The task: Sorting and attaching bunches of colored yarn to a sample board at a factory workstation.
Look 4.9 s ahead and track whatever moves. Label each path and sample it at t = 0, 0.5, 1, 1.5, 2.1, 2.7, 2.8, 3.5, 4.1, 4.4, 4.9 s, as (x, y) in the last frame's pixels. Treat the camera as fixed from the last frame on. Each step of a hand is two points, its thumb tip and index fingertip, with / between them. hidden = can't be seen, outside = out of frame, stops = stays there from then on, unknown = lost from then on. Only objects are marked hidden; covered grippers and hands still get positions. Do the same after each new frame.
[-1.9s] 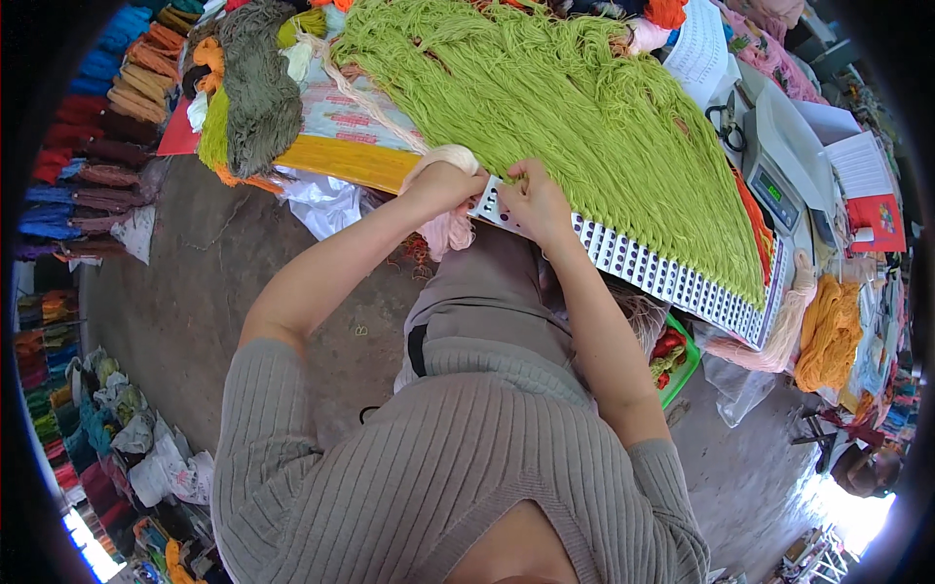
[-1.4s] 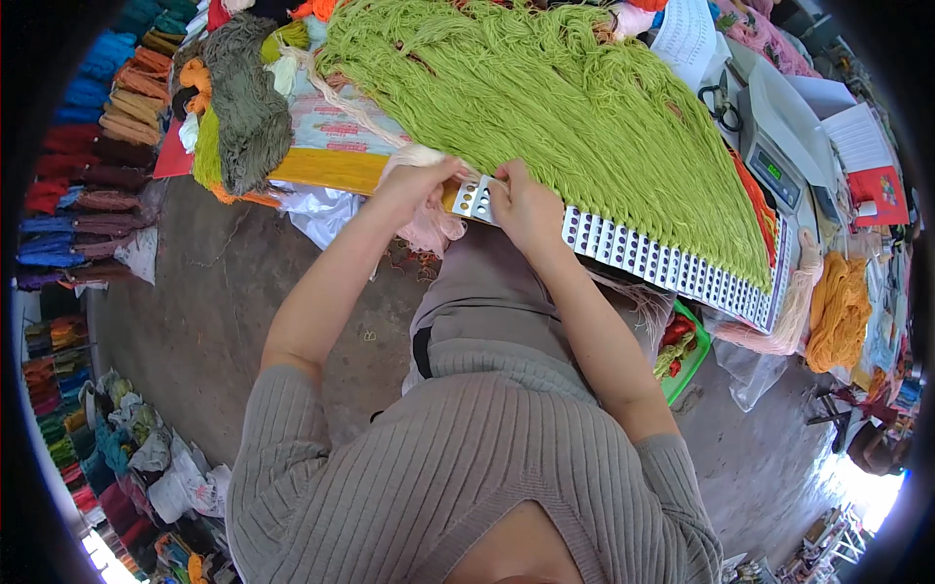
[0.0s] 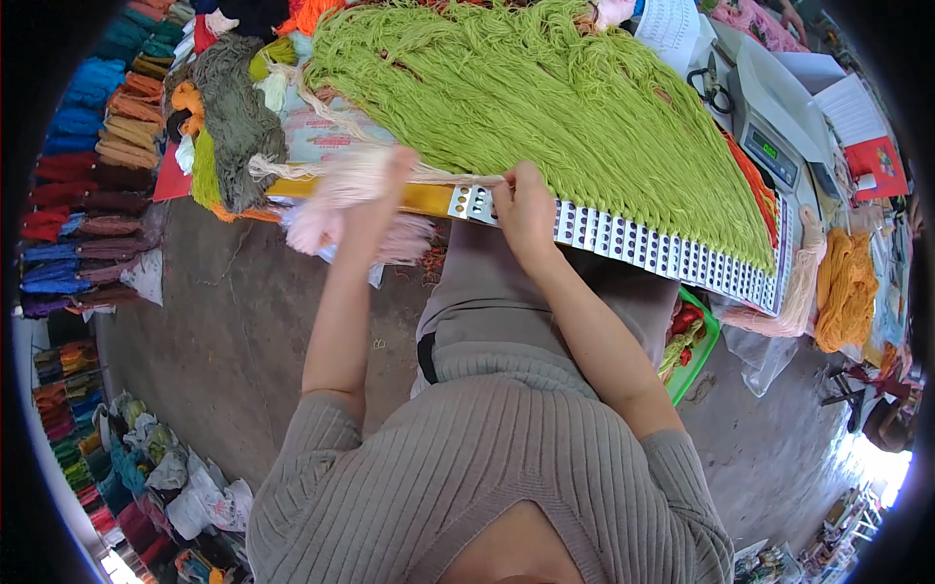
large pale pink yarn bundle: (348, 197) (371, 189) (416, 190) (279, 181) (379, 201) (437, 199) (440, 198) (414, 237) (333, 233) (441, 235) (450, 215)
thin bunch of pale pink yarn strands: (431, 175) (422, 168) (347, 168) (369, 126) (410, 155) hidden hidden hidden hidden hidden hidden
thin bunch of pale pink yarn strands: hidden hidden hidden hidden hidden hidden hidden (604, 245) (713, 330) (641, 292) (617, 276)
left hand: (401, 159)/(393, 153) (417, 167)/(414, 145) (465, 185)/(461, 172) (265, 79)/(260, 83) (330, 133)/(378, 124) (384, 133)/(469, 104) (388, 132)/(472, 101) (320, 183)/(314, 210) (332, 173)/(356, 158) (466, 185)/(483, 192) (491, 197)/(491, 197)
right hand: (501, 182)/(508, 180) (469, 199)/(491, 179) (473, 192)/(491, 175) (472, 200)/(489, 186) (487, 186)/(495, 178) (496, 178)/(489, 173) (491, 181)/(485, 178) (760, 248)/(755, 246) (660, 273)/(659, 259) (515, 194)/(516, 192) (509, 191)/(515, 192)

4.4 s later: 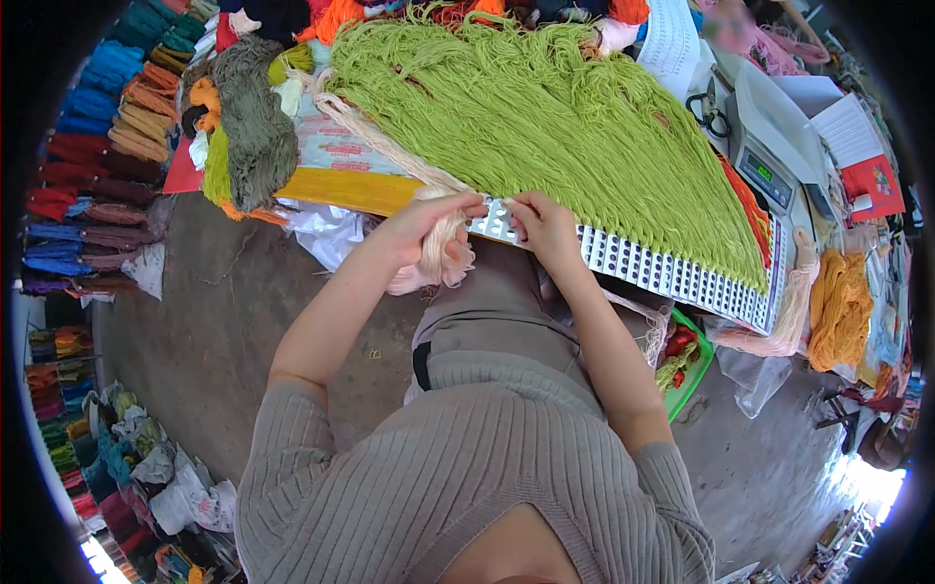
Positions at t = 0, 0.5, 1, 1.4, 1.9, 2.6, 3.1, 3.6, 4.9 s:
large pale pink yarn bundle: (440, 245) (450, 227) (449, 221) (433, 215) (461, 212) (352, 209) (402, 206) (424, 209) (274, 158)
thin bunch of pale pink yarn strands: (631, 307) (609, 289) (618, 295) (609, 296) (501, 196) (387, 158) (459, 193) (386, 172) (383, 133)
left hand: (466, 198)/(482, 206) (489, 212)/(489, 211) (484, 201)/(480, 209) (472, 190)/(472, 207) (485, 206)/(492, 200) (272, 139)/(289, 139) (452, 190)/(442, 186) (464, 208)/(467, 193) (283, 60)/(277, 65)
right hand: (512, 209)/(513, 207) (507, 206)/(512, 208) (503, 206)/(511, 201) (503, 209)/(513, 197) (516, 199)/(519, 190) (492, 208)/(500, 204) (504, 212)/(519, 203) (487, 214)/(507, 199) (489, 218)/(508, 205)

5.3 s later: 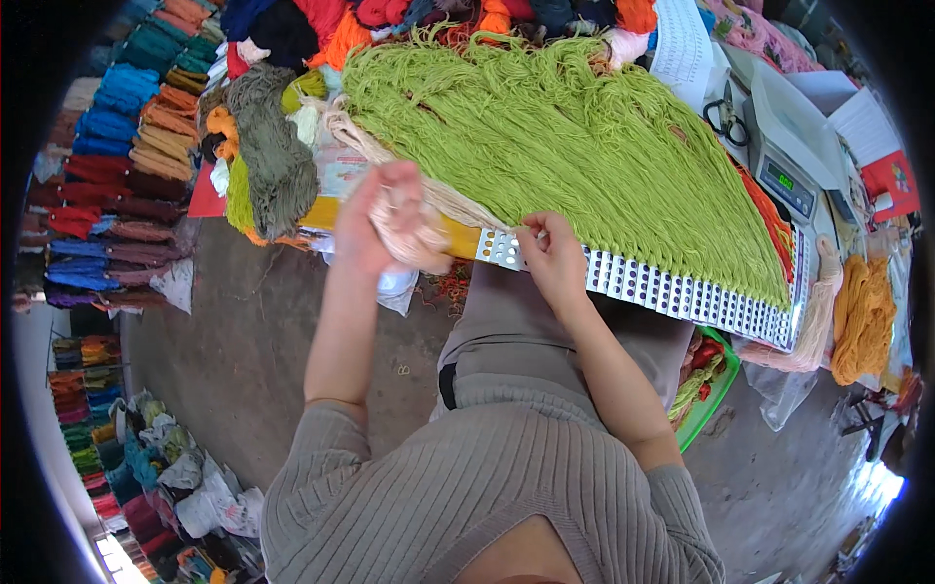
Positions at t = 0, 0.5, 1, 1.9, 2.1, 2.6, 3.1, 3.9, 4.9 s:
large pale pink yarn bundle: (408, 231) (472, 247) (454, 268) (435, 279) (479, 280) (481, 261) (482, 259) (466, 247) (407, 248)
thin bunch of pale pink yarn strands: hidden (509, 227) (596, 274) (676, 360) (651, 328) (640, 322) (644, 326) (634, 323) (444, 197)
left hand: (365, 167)/(405, 165) (439, 185)/(479, 195) (412, 214)/(405, 243) (459, 219)/(484, 216) (500, 232)/(518, 238) (523, 245)/(521, 241) (525, 238)/(524, 246) (484, 211)/(491, 226) (342, 167)/(357, 171)
right hand: (520, 235)/(531, 226) (526, 236)/(515, 241) (675, 283)/(663, 274) (603, 296)/(606, 281) (548, 247)/(548, 240) (544, 238)/(549, 240) (540, 241)/(543, 238) (536, 241)/(545, 232) (527, 241)/(536, 233)

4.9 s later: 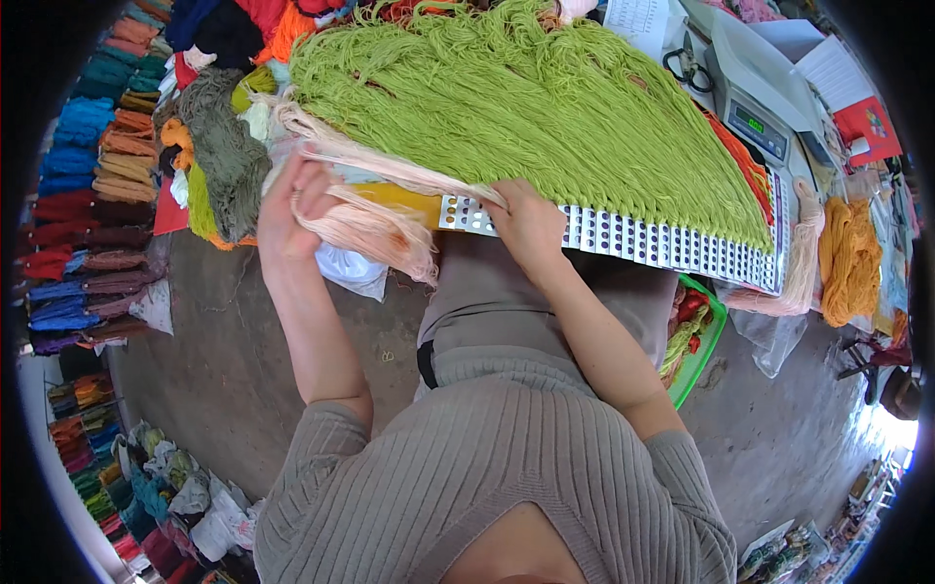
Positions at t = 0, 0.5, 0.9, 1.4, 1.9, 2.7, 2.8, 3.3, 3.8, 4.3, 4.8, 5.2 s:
large pale pink yarn bundle: (362, 226) (408, 210) (400, 206) (420, 206) (277, 206) (426, 225) (432, 228) (436, 223) (432, 238) (345, 249) (308, 246) (449, 244)
thin bunch of pale pink yarn strands: (394, 169) (386, 177) (375, 175) (369, 171) (372, 144) hidden hidden hidden hidden hidden hidden hidden
thin bunch of pale pink yarn strands: hidden hidden hidden hidden hidden hidden hidden (472, 189) (506, 214) (575, 271) (661, 331) (634, 290)
left hand: (287, 154)/(301, 155) (468, 198)/(460, 191) (444, 192)/(440, 175) (463, 199)/(462, 183) (262, 96)/(257, 93) (377, 160)/(424, 163) (390, 161)/(431, 172) (412, 162)/(479, 131) (420, 181)/(453, 190) (256, 206)/(256, 230) (268, 192)/(293, 168) (469, 200)/(489, 201)
right hand: (488, 204)/(496, 195) (511, 200)/(522, 194) (480, 210)/(500, 193) (486, 208)/(503, 191) (483, 211)/(499, 196) (492, 205)/(493, 196) (492, 207)/(488, 198) (488, 206)/(485, 206) (547, 211)/(552, 207) (805, 300)/(793, 297) (775, 316)/(771, 307) (525, 212)/(527, 208)

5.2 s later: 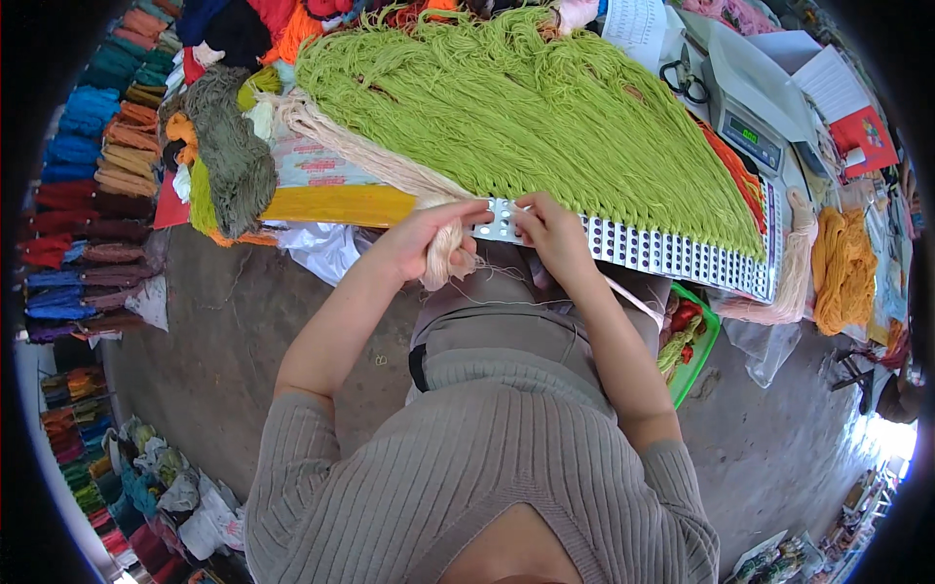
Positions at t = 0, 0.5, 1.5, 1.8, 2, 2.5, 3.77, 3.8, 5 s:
large pale pink yarn bundle: (444, 245) (450, 224) (438, 218) (410, 225) (455, 220) (383, 239) (358, 200) (362, 202) (267, 181)
thin bunch of pale pink yarn strands: (625, 295) (614, 286) (618, 290) (469, 195) (506, 210) (426, 195) (424, 184) (424, 186) (372, 129)
left hand: (465, 203)/(485, 205) (498, 216)/(495, 210) (479, 194)/(481, 203) (422, 171)/(435, 168) (497, 220)/(504, 214) (337, 183)/(354, 190) (410, 183)/(406, 169) (409, 180)/(405, 164) (252, 89)/(256, 91)
right hand: (520, 216)/(522, 212) (513, 207)/(519, 206) (508, 209)/(519, 199) (511, 207)/(520, 197) (516, 200)/(518, 190) (494, 212)/(501, 206) (494, 221)/(512, 204) (495, 220)/(513, 203) (504, 216)/(520, 203)

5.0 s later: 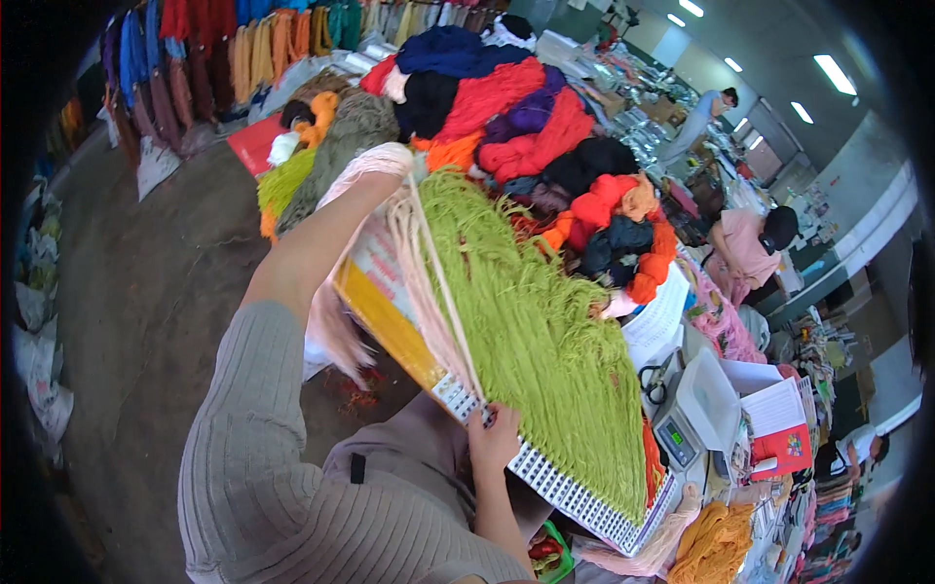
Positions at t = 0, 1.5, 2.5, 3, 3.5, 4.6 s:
large pale pink yarn bundle: (339, 234) (372, 389) (444, 425) (379, 396) (311, 326) (449, 387)
thin bunch of pale pink yarn strands: hidden hidden (476, 417) (505, 467) (577, 557) (536, 498)
left hand: (398, 162)/(396, 164) (363, 337)/(390, 337) (441, 379)/(473, 402) (338, 316)/(331, 330) (297, 268)/(319, 258) (486, 409)/(486, 411)
right hand: (476, 411)/(492, 409) (463, 433)/(465, 428) (481, 432)/(470, 438) (641, 505)/(628, 500) (666, 581)/(658, 576) (493, 420)/(494, 419)

